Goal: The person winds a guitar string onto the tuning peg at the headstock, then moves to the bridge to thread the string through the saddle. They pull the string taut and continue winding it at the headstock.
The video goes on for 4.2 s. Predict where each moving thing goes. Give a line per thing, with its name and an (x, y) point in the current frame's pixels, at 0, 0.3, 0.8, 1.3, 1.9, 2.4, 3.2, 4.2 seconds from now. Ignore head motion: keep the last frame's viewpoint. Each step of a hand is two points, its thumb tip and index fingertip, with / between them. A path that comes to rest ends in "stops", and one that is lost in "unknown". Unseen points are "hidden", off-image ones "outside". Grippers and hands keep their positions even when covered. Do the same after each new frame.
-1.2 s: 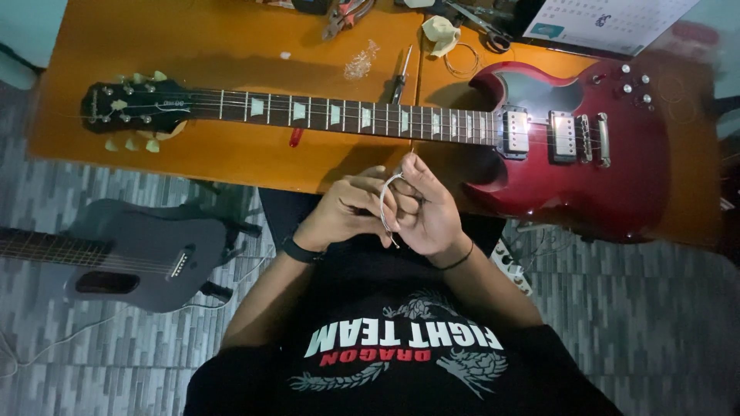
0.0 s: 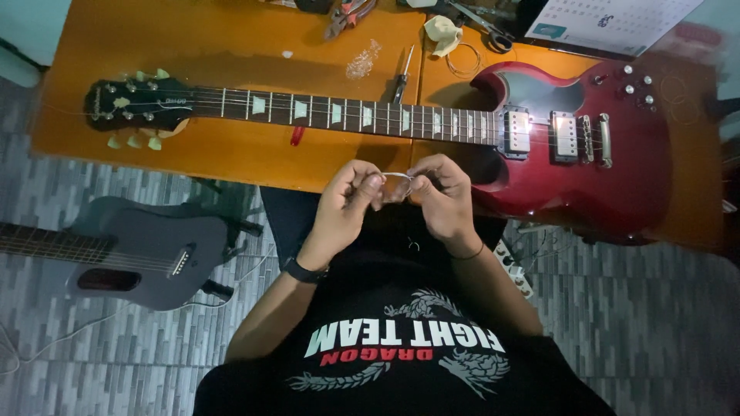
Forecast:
coiled silver guitar strings: (393, 187) (388, 183) (378, 142) (358, 62) outside outside outside outside
left hand: (374, 177)/(382, 177) (369, 168)/(378, 172) (361, 152)/(363, 144) (343, 112)/(336, 97) (296, 155)/(297, 152) (297, 158)/(298, 154) (300, 160)/(299, 158) (302, 162)/(303, 158)
right hand: (413, 173)/(411, 165) (413, 171)/(411, 158) (398, 142)/(401, 125) (382, 49)/(381, 35) outside outside outside outside

